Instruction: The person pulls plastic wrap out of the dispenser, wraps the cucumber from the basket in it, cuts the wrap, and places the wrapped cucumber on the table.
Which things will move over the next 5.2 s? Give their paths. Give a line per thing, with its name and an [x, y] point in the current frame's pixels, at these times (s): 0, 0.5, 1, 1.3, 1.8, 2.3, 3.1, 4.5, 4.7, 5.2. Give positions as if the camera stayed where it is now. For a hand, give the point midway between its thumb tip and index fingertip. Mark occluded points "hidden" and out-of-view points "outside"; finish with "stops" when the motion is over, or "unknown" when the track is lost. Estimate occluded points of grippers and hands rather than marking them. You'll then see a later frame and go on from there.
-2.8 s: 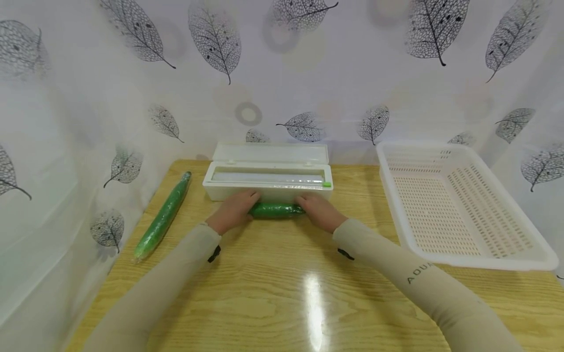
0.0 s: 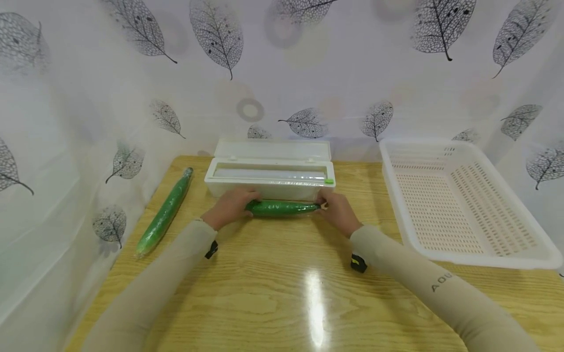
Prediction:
small green slide cutter: [330, 181] [330, 181] [330, 181] [330, 181] [330, 181] [330, 181] [329, 181] [291, 180] [269, 180] [268, 180]
left hand: [255, 210] [255, 209] [256, 211] [257, 209] [257, 210] [260, 210] [324, 182] [288, 181] [269, 182] [266, 181]
right hand: [316, 209] [316, 214] [303, 212] [309, 205] [319, 184] [317, 186] [319, 185] [322, 177] [322, 179] [318, 184]

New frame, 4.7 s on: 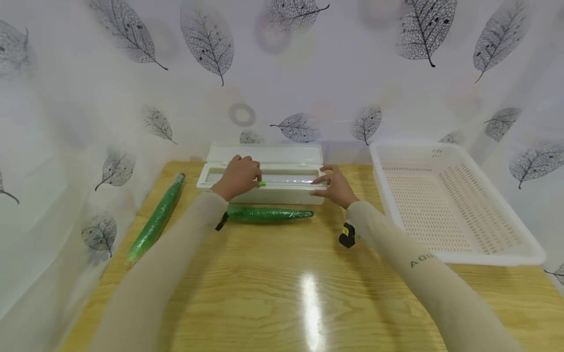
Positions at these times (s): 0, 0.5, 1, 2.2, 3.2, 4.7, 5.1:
cucumber in clear plastic wrap: [264, 215] [264, 215] [264, 215] [267, 215] [274, 253] [270, 248] [272, 246]
small green slide cutter: [262, 184] [260, 184] [209, 182] [199, 182] stops
left hand: [261, 186] [258, 185] [208, 184] [269, 218] [274, 255] [279, 215] [273, 248]
right hand: [313, 182] [310, 188] [310, 187] [309, 186] [320, 176] [312, 244] [313, 246]

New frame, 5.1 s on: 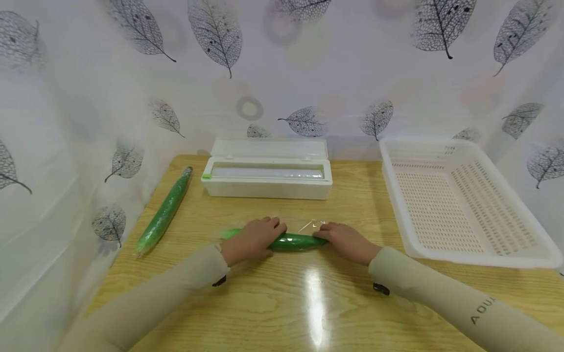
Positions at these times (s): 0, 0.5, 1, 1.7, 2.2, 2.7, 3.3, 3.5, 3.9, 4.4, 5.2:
cucumber in clear plastic wrap: [279, 242] [277, 241] [276, 239] [276, 231] [275, 227] [275, 225] [276, 230] stops
left hand: [279, 244] [277, 244] [279, 239] [256, 231] [259, 228] [260, 226] [260, 231] stops
right hand: [320, 242] [316, 239] [309, 241] [310, 235] [308, 230] [309, 227] [310, 230] [310, 230] [313, 230] [317, 230] [319, 229]

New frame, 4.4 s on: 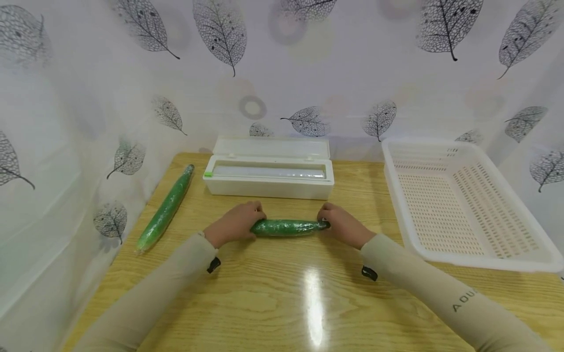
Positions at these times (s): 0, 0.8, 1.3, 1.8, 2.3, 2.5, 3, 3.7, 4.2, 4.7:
left hand: [261, 230] [263, 230] [263, 230] [262, 230] [263, 229] [263, 230] [265, 231] [264, 227] [250, 234] [253, 231]
right hand: [319, 230] [321, 229] [324, 232] [331, 234] [318, 237] [319, 234] [322, 231] [314, 227] stops

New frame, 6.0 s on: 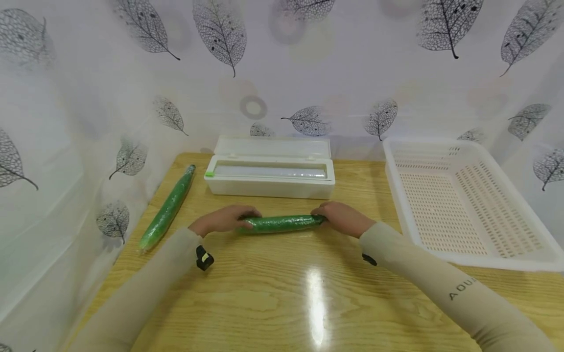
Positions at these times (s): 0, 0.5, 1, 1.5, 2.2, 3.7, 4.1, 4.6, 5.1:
left hand: [257, 222] [242, 223] [235, 222] [233, 219] [235, 212] [247, 218] [249, 219] [250, 215] [253, 215]

